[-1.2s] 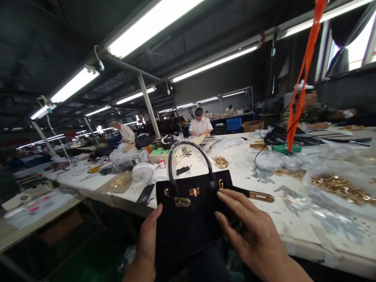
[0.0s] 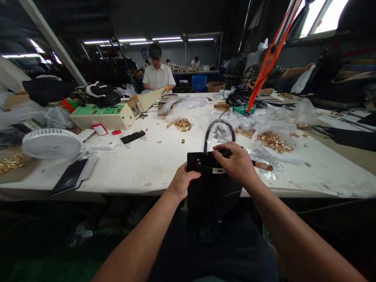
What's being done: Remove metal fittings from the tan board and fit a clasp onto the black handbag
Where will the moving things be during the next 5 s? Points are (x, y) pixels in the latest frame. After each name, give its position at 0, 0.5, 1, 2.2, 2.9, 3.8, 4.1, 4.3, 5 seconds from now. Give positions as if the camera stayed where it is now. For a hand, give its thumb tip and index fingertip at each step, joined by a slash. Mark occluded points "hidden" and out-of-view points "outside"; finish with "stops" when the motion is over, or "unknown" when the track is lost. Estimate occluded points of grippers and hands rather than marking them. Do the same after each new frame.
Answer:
black handbag panel with tan backing: (213, 188) (207, 188) (208, 184) (207, 184) (207, 185) (209, 178) (212, 184) (235, 206) (243, 202)
small metal hand tool: hidden hidden (212, 156) (201, 156) (201, 157) (203, 180) (219, 172) (217, 168) (213, 156)
left hand: (201, 176)/(201, 167) (194, 171)/(192, 159) (200, 168)/(199, 166) (199, 166)/(198, 165) (199, 167)/(198, 165) (186, 153)/(193, 154) (207, 148)/(205, 137) (253, 165)/(230, 118) (192, 198)/(196, 186)
right hand: (215, 151)/(214, 150) (203, 162)/(203, 163) (206, 138)/(208, 142) (193, 140)/(196, 145) (192, 141)/(195, 145) (197, 178)/(196, 169) (205, 172)/(210, 153) (251, 145)/(254, 142) (214, 170)/(212, 167)

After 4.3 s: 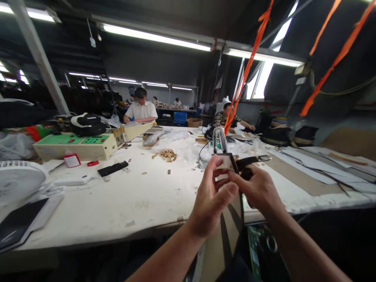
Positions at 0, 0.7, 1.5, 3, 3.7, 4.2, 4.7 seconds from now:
black handbag panel with tan backing: (226, 219) (231, 226) (224, 220) (220, 222) (231, 224) (239, 228) (236, 226)
small metal hand tool: (209, 194) (203, 186) (199, 187) (180, 208) (207, 195) (216, 211) (221, 215)
left hand: (231, 185)/(216, 158) (188, 230)/(189, 218) (193, 227)/(194, 230) (192, 221)/(193, 224) (193, 225)/(194, 227) (180, 219)/(171, 206) (192, 215)/(192, 202)
right hand: (229, 174)/(231, 172) (205, 198)/(202, 196) (194, 193)/(197, 193) (179, 197)/(187, 207) (198, 196)/(202, 202) (198, 204)/(197, 206) (200, 210)/(198, 210)

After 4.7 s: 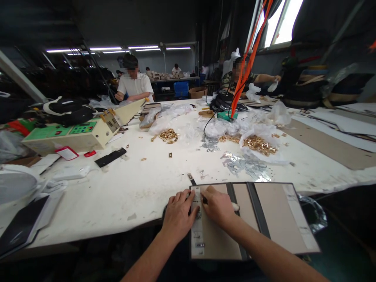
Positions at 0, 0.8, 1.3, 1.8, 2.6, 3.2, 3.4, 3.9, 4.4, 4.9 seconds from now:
black handbag panel with tan backing: (250, 219) (238, 221) (238, 221) (236, 222) (236, 224) (238, 224) (236, 223) (237, 222) (240, 221) (241, 221)
small metal hand tool: (230, 205) (241, 173) (240, 171) (239, 169) (238, 169) (200, 188) (200, 187) (201, 187) (203, 188) (213, 186)
left hand: (195, 207)/(195, 193) (193, 205)/(194, 191) (195, 208)/(193, 192) (195, 209)/(193, 193) (195, 210)/(192, 194) (195, 210)/(193, 193) (196, 210)/(193, 193) (195, 207)/(193, 193) (191, 193)/(190, 186) (195, 192)/(189, 193)
right hand: (204, 201)/(203, 199) (239, 175)/(241, 176) (238, 177)/(239, 177) (238, 178)/(239, 177) (237, 178)/(238, 177) (197, 194)/(197, 195) (196, 194)/(195, 194) (195, 193)/(199, 194) (201, 194)/(199, 193) (198, 180)/(201, 182)

